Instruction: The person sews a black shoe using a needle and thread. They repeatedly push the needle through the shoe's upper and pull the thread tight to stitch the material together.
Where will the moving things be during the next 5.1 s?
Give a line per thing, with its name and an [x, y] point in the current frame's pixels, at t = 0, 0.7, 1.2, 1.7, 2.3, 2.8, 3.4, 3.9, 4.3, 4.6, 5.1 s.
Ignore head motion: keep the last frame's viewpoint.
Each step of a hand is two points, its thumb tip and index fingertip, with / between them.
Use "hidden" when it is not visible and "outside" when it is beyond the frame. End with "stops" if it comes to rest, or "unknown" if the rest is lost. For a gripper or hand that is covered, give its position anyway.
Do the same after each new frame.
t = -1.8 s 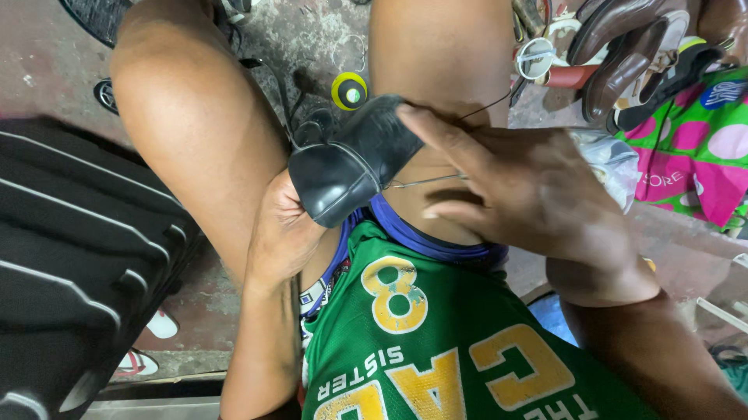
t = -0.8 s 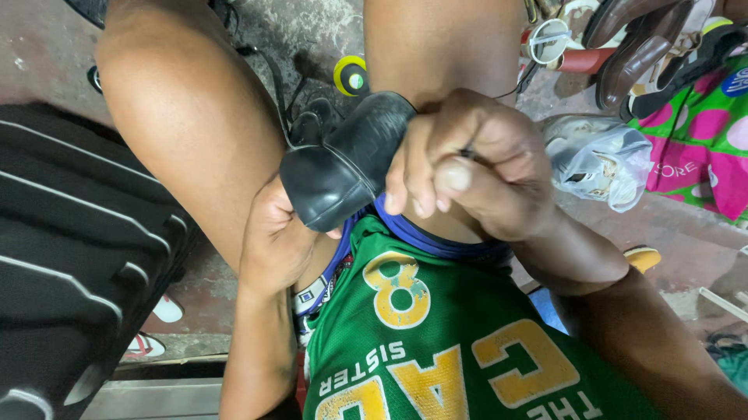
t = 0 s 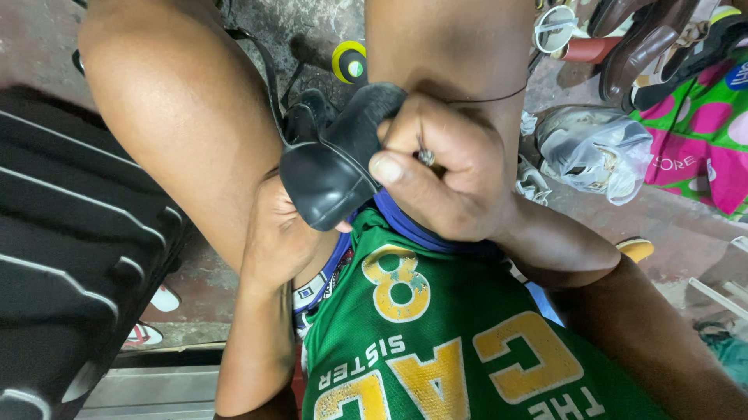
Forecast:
black heeled shoe: [337, 157] [339, 158] [338, 151] [336, 149] [336, 146] [342, 146] [367, 155] [356, 155] [354, 154] [348, 155] [344, 152]
stitching awl needle with wooden handle: [427, 157] [387, 176] [379, 184] [373, 185] [414, 171] [449, 160] [501, 145] [469, 162] [452, 165] [426, 173] [391, 180]
black thread: [467, 100] [501, 101] [501, 101] [501, 101] hidden hidden hidden [297, 203] [533, 73] [513, 79] [502, 78]
left hand: [345, 199]/[351, 200] [285, 202]/[321, 165] [349, 210]/[341, 158] [364, 203]/[357, 173] [367, 200]/[350, 191] [257, 210]/[270, 209] [370, 199]/[354, 185] [296, 245]/[291, 250] [251, 214]/[267, 210] [319, 188]/[333, 167] [335, 197]/[337, 189]
right hand: [380, 162]/[403, 175] [424, 182]/[401, 169] [433, 188]/[392, 174] [425, 205]/[381, 178] [364, 178]/[377, 174] [418, 171]/[421, 157] [459, 167]/[462, 143] [431, 173]/[420, 163] [422, 175]/[412, 159] [412, 193]/[406, 167] [405, 190]/[397, 171]

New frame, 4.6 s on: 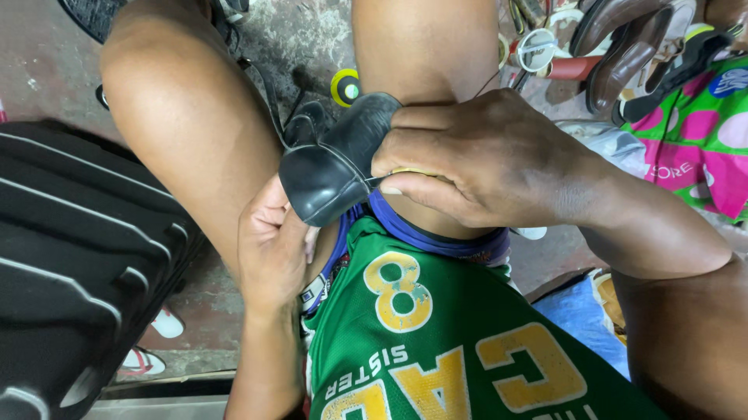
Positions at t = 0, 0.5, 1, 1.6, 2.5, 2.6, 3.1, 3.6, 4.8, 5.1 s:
black heeled shoe: [334, 161] [335, 161] [334, 161] [333, 165] [346, 143] stops
stitching awl needle with wooden handle: [403, 173] [372, 181] [406, 159] [445, 135] [413, 173] [409, 176] [381, 192] [380, 176] [534, 52] [526, 57]
black thread: [485, 86] [476, 86] [471, 85] [413, 151] [373, 196] [449, 107] [462, 96] [459, 96] [425, 93] [423, 114]
left hand: [312, 195]/[325, 176] [328, 204]/[330, 197] [329, 207]/[333, 197] [282, 226]/[277, 206] [364, 203]/[350, 199] [348, 206]/[333, 204] [306, 203]/[298, 194] [303, 196]/[292, 195] [386, 234]/[267, 140] [376, 233]/[258, 141]
right hand: [391, 191]/[384, 168] [386, 190]/[377, 172] [397, 186]/[389, 172] [430, 150]/[471, 107] [390, 203]/[426, 155] [397, 257]/[416, 200] [352, 226]/[328, 182] [366, 188]/[366, 182] [551, 39]/[553, 35] [549, 116]/[537, 97]

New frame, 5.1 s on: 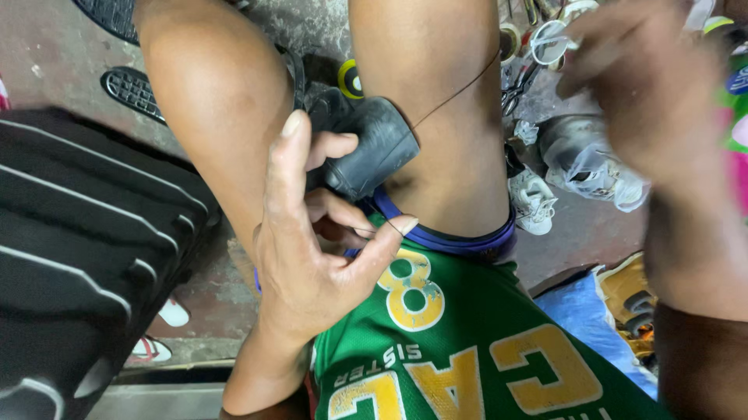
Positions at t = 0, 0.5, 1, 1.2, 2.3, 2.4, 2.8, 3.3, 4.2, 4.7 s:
black heeled shoe: [362, 145] [362, 145] [398, 139] [406, 130] [378, 144] [379, 136] [372, 141] [365, 135] [331, 142] [332, 151]
stitching awl needle with wooden handle: [563, 42] [453, 162] [487, 140] [498, 143] [476, 144] [471, 140] [449, 164] [475, 134] [398, 123] [396, 94]
black thread: [450, 98] [470, 79] [513, 73] [529, 70] [516, 71] [513, 65] [505, 85] [523, 63] [475, 79] [506, 92]
left hand: [400, 219]/[289, 114] [282, 199]/[279, 183] [391, 189]/[380, 166] [344, 174]/[312, 218] [376, 172]/[362, 174] [371, 164]/[368, 166] [372, 164]/[377, 153] [330, 157]/[335, 165] [351, 168]/[364, 160] [354, 183]/[360, 177]
right hand: [581, 107]/[570, 86] [418, 201]/[388, 124] [418, 181]/[429, 106] [429, 176]/[442, 108] [411, 178]/[423, 106] [402, 182]/[417, 104] [400, 202]/[410, 107] [429, 167]/[457, 87] [353, 119]/[387, 144] [362, 87]/[388, 127]

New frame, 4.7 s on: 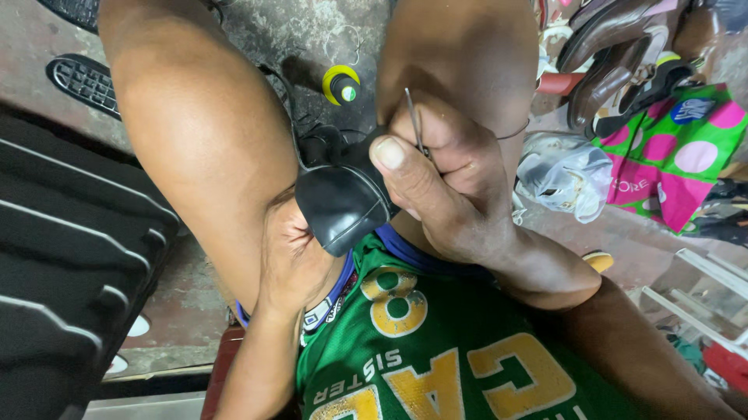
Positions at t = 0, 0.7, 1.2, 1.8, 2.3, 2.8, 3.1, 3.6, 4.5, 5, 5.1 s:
black heeled shoe: [341, 189] [349, 185] [353, 161] [349, 164] [343, 165] [342, 166] [338, 161] [372, 158] [386, 162] [386, 165] [370, 168]
stitching awl needle with wooden handle: [421, 146] [465, 159] [507, 208] [403, 203] [390, 198] [384, 199] [377, 193] [504, 174] [524, 173] [518, 174] [512, 177]
black thread: [512, 133] [522, 122] [453, 122] [453, 122] [453, 122] [453, 122] [453, 122] [291, 231] [364, 191] [487, 116] [484, 127]
left hand: [359, 216]/[365, 209] [339, 227]/[354, 196] [321, 212]/[337, 173] [330, 221]/[345, 182] [373, 223]/[350, 184] [389, 219]/[360, 182] [391, 212]/[357, 189] [204, 235]/[218, 250] [338, 214]/[340, 201] [333, 259]/[342, 254] [275, 277]/[289, 273]
right hand: [388, 140]/[409, 176] [464, 122]/[435, 165] [473, 201]/[461, 179] [430, 207]/[405, 191] [442, 215]/[402, 191] [425, 206]/[400, 194] [388, 192]/[407, 186] [477, 181]/[480, 173] [493, 177]/[499, 175] [482, 178]/[485, 172] [476, 184]/[478, 175]

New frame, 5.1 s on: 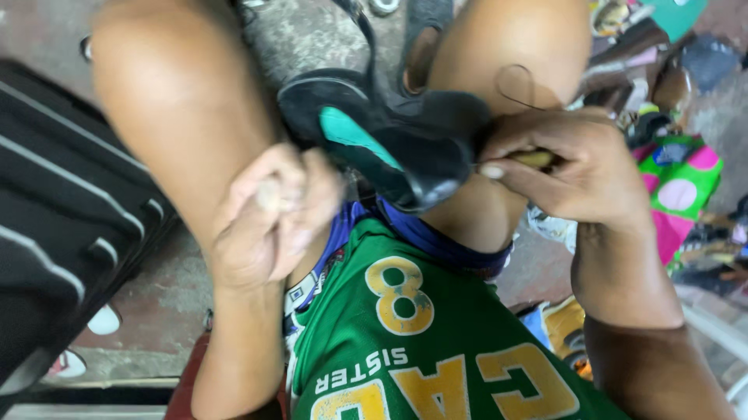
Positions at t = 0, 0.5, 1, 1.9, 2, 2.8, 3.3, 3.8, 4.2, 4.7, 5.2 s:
black heeled shoe: [392, 138] [379, 136] [377, 134] [372, 143] [372, 142] [405, 113] stops
stitching awl needle with wooden handle: [526, 160] [423, 166] [421, 165] [427, 151] [466, 131] [456, 169] [484, 160] [464, 183] [555, 124] [490, 159] [431, 191]
black thread: [517, 86] [480, 102] [480, 95] [457, 94] [455, 90] [460, 95] [453, 92] [472, 80] [465, 77] [458, 159] [362, 202]
left hand: [297, 203]/[311, 203] [359, 171]/[370, 157] [364, 176]/[371, 165] [354, 166]/[364, 149] [349, 166]/[363, 148] [401, 170]/[396, 159] [421, 182]/[413, 172] [393, 182]/[398, 164] [332, 196]/[334, 150] [331, 168]/[329, 122] [418, 202]/[386, 106]
right hand: [491, 164]/[494, 155] [438, 173]/[431, 160] [437, 174]/[437, 162] [441, 161]/[494, 132] [454, 156]/[512, 122] [437, 183]/[497, 165] [432, 179]/[494, 164] [467, 193]/[471, 175] [506, 122]/[528, 87] [523, 156]/[553, 96] [412, 213]/[421, 184]

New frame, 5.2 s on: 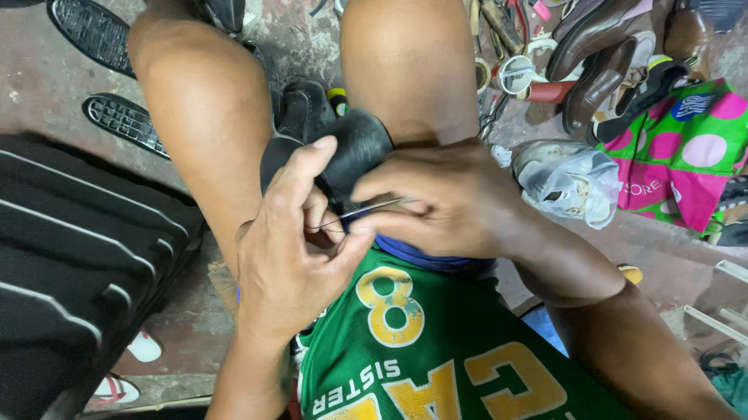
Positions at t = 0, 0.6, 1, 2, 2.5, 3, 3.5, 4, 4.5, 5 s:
black heeled shoe: [327, 140] [327, 140] [327, 140] [379, 151] [340, 166] [342, 165] [331, 167] [351, 160] [353, 155] [355, 167]
stitching awl needle with wooden handle: [392, 203] [392, 205] [393, 207] [476, 179] [476, 179] [450, 194] [445, 184] [439, 190] [440, 186] [485, 187]
black thread: [327, 225] [424, 128] [446, 120] [509, 106] [464, 123] [262, 224] [463, 117] [471, 117] [477, 111] [429, 181]
left hand: [380, 217]/[317, 135] [371, 230]/[274, 145] [290, 216]/[264, 194] [367, 195]/[347, 201] [361, 196]/[346, 194] [154, 222]/[135, 269] [342, 198]/[312, 177] [325, 191]/[318, 189] [355, 210]/[353, 188] [342, 216]/[343, 208]
right hand: [377, 228]/[380, 198] [567, 66]/[556, 45] [397, 202]/[366, 168] [411, 208]/[434, 147] [416, 207]/[440, 151] [395, 213]/[420, 153] [394, 215]/[405, 149] [391, 220]/[398, 157] [391, 217]/[399, 156] [419, 239]/[442, 114]

